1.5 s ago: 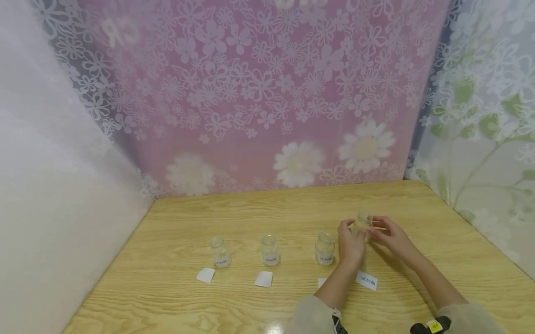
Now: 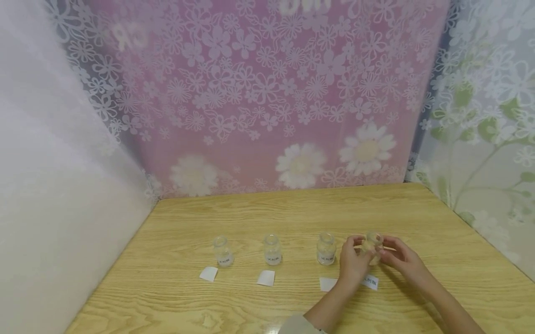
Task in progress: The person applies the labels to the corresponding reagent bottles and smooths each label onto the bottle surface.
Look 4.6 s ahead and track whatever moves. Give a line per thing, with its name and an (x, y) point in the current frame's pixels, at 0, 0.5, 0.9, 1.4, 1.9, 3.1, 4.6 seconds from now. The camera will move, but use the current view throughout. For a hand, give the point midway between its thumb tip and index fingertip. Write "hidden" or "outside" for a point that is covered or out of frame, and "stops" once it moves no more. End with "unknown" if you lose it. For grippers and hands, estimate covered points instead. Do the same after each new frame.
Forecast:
white printed adhesive label: (369, 281) (369, 281) (369, 281) (368, 281) (379, 282) (383, 282) (387, 276)
left hand: (376, 244) (377, 243) (375, 245) (369, 274) (380, 282) (385, 283) (388, 271)
right hand: (385, 244) (386, 245) (392, 245) (382, 273) (386, 276) (393, 280) (394, 266)

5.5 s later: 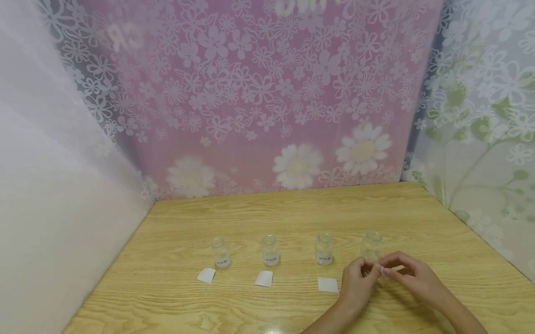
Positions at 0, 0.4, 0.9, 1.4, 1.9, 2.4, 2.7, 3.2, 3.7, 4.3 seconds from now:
white printed adhesive label: (384, 272) (382, 269) (385, 269) (394, 265) (401, 260) (398, 262) (398, 262) (385, 264) (381, 265) (376, 259)
white label backing paper: hidden hidden (379, 270) (379, 270) (381, 284) stops
left hand: (385, 266) (379, 267) (375, 270) (372, 271) (381, 281) (372, 276) (373, 274) (389, 272) (389, 272) (373, 255)
right hand: (388, 266) (390, 264) (392, 263) (406, 257) (413, 254) (410, 254) (410, 255) (396, 258) (390, 261) (390, 260)

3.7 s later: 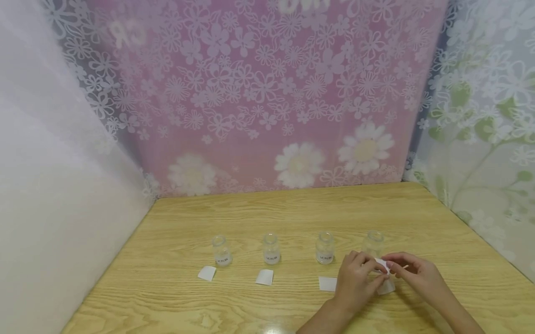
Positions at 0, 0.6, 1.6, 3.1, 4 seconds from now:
white printed adhesive label: (382, 265) (378, 260) (382, 261) (376, 257) (374, 257)
left hand: (390, 272) (375, 255) (377, 259) (373, 257) (370, 247)

